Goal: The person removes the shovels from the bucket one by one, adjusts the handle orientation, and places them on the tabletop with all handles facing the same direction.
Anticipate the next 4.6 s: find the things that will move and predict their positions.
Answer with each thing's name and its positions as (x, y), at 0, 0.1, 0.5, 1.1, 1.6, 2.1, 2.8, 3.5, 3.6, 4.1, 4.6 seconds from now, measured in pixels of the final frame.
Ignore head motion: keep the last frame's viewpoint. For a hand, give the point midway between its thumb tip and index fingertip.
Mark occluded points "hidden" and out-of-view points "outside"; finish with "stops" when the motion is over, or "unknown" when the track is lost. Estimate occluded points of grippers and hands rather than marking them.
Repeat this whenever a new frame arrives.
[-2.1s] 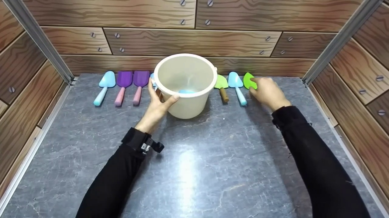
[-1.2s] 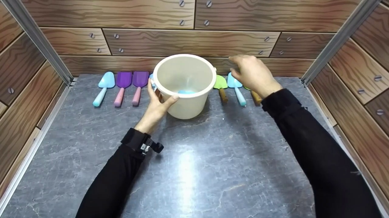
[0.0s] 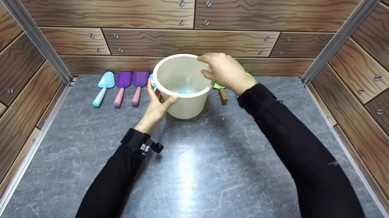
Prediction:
light blue toy shovel: (186, 93) (186, 93) (186, 93) (186, 93) (186, 93) (182, 92) (183, 85) (188, 81) (188, 80) (192, 74) (198, 67)
right hand: (205, 70) (202, 72) (194, 79) (189, 93) (185, 103) (182, 103) (185, 88) (192, 79) (193, 78) (198, 75) (207, 69)

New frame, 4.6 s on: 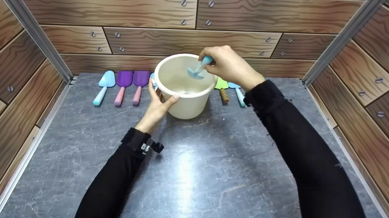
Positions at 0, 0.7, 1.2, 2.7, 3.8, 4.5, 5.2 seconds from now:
light blue toy shovel: (200, 67) (208, 56) (222, 48) (257, 57) (269, 72) (272, 81) (275, 86)
right hand: (208, 69) (219, 56) (236, 49) (269, 59) (277, 75) (281, 83) (280, 90)

